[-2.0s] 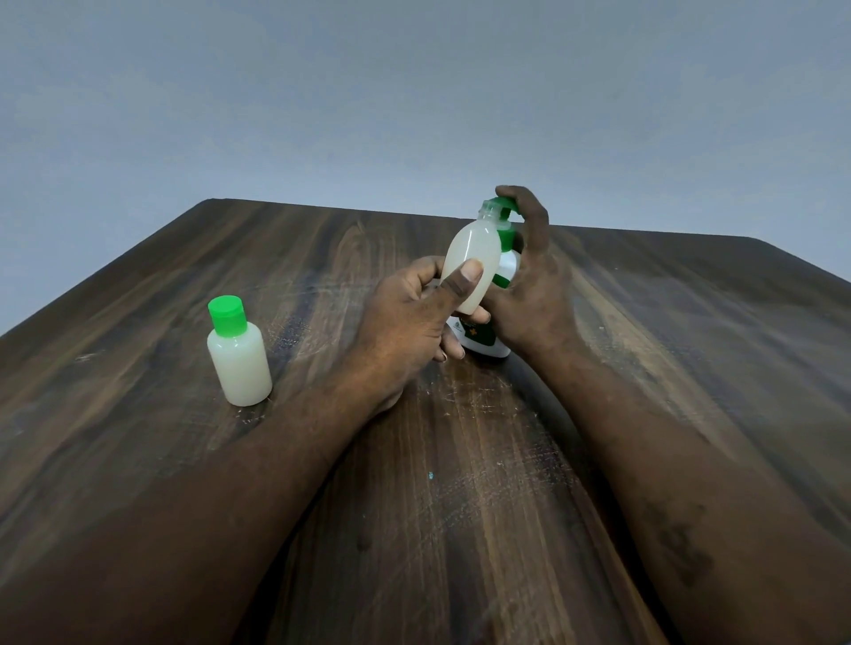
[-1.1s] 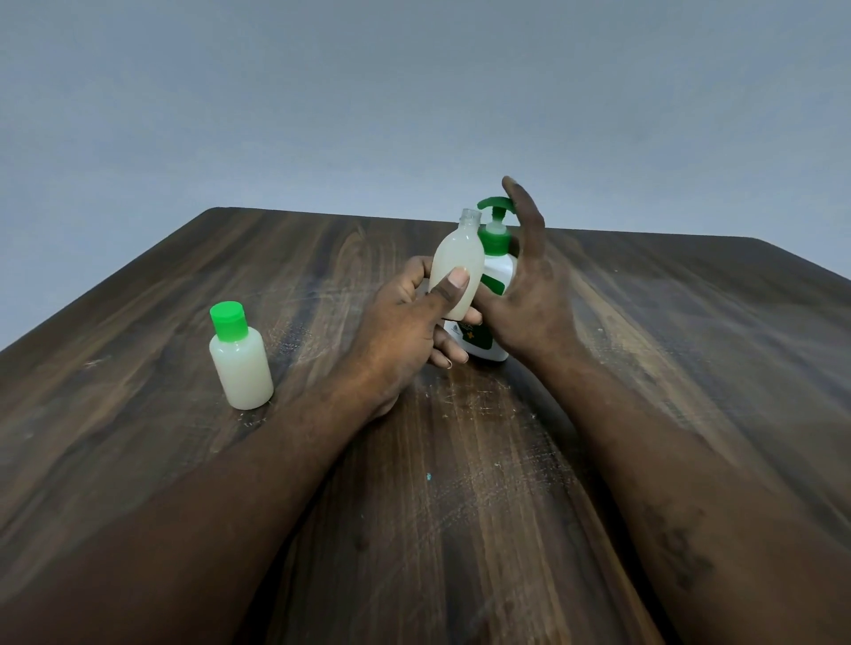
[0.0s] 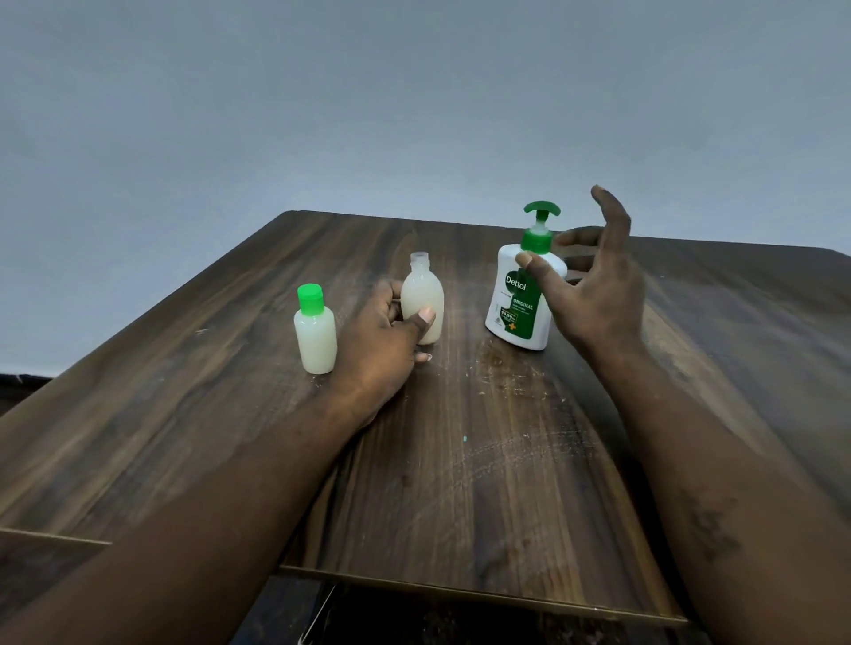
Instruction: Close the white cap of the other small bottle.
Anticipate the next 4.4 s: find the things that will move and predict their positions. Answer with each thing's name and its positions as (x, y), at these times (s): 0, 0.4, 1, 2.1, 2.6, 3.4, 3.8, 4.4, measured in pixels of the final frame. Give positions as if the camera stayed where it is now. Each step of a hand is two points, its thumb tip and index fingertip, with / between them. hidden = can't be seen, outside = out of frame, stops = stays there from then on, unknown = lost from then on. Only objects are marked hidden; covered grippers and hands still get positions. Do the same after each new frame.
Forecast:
small oval clear bottle: (422, 301) (407, 302) (402, 306) (436, 330) (438, 332) stops
small white cap: (429, 326) (429, 326) hidden (450, 288) stops
left hand: (426, 308)/(419, 293) (414, 304)/(401, 300) (405, 318)/(392, 287) (444, 336)/(430, 305) (445, 338)/(436, 304) (454, 335)/(449, 298) stops
right hand: (526, 251)/(600, 190) (499, 254)/(510, 244) (449, 350)/(433, 339) (451, 302)/(450, 273) (446, 303)/(447, 272) (444, 303)/(448, 285) (450, 303)/(450, 287) (457, 301)/(453, 285)

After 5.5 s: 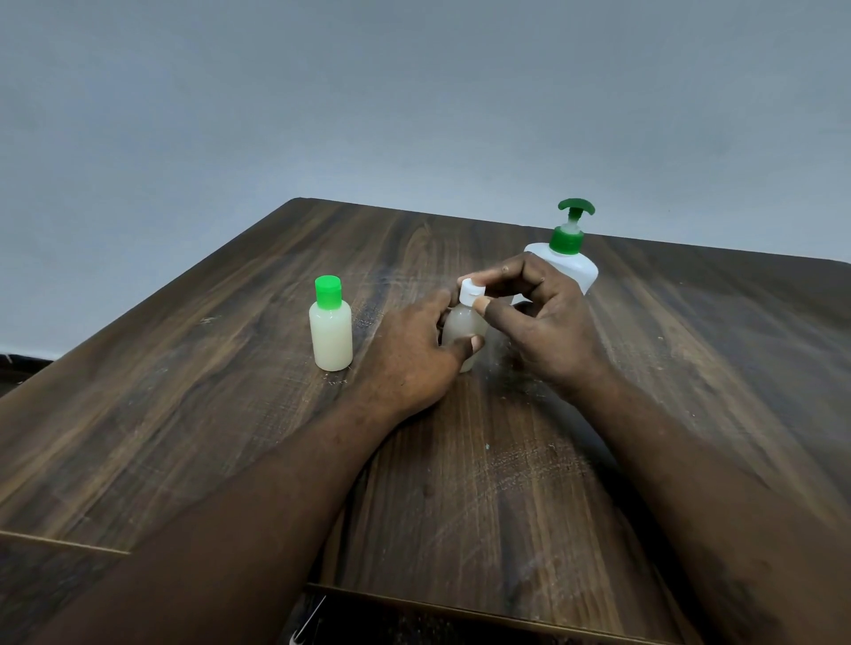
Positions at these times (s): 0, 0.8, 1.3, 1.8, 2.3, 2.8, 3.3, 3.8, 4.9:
small oval clear bottle: (464, 332) (464, 333) (462, 334) (462, 333) (461, 331) (462, 332) (461, 324) (461, 311) (462, 313)
small white cap: (472, 293) (472, 293) (470, 294) (471, 295) (472, 294) (467, 291) (466, 284) (468, 274) (468, 275)
small bottle with green cap: (330, 326) (330, 326) (330, 326) (330, 326) (330, 326) (330, 326) (386, 312) (414, 305) (414, 306)
Dettol pump bottle: (565, 269) (565, 269) (565, 269) (565, 269) (565, 269) (565, 269) (565, 269) (565, 269) (551, 290)
left hand: (478, 335)/(473, 297) (477, 336)/(472, 299) (475, 336)/(470, 303) (475, 339)/(469, 325) (479, 340)/(466, 323) (317, 334)/(276, 327) (415, 337)/(392, 303) (450, 335)/(416, 296) (440, 334)/(413, 271)
right hand: (480, 302)/(479, 287) (476, 299)/(478, 285) (475, 300)/(481, 291) (477, 308)/(466, 281) (471, 318)/(466, 274) (465, 351)/(459, 310) (462, 341)/(463, 307) (462, 326)/(470, 294) (541, 280)/(578, 245)

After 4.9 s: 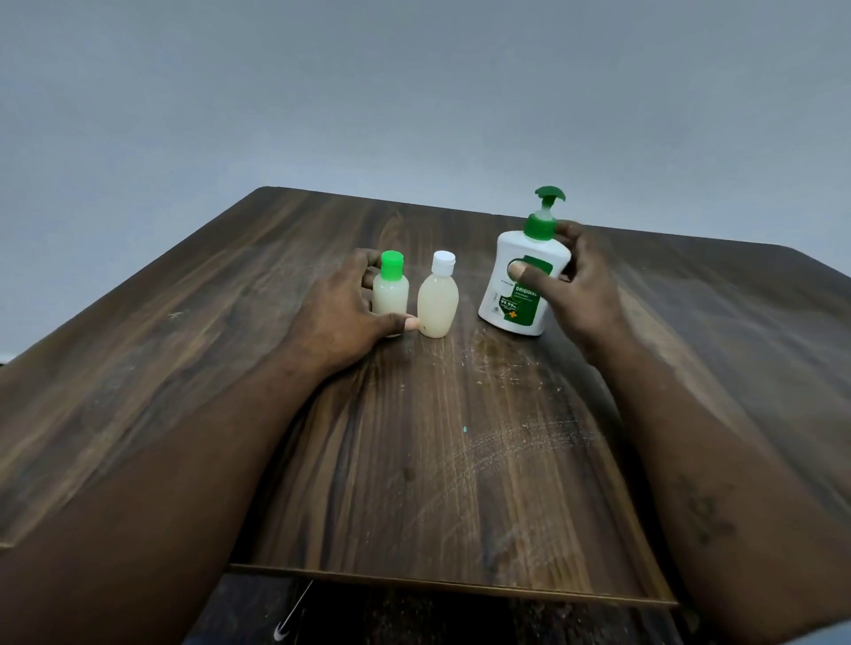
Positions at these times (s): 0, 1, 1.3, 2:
left hand: (416, 322)/(388, 260) (412, 322)/(388, 259) (412, 323)/(387, 257) (342, 241)/(324, 226)
right hand: (513, 267)/(547, 232) (501, 316)/(511, 263) (501, 316)/(511, 261) (567, 260)/(558, 268)

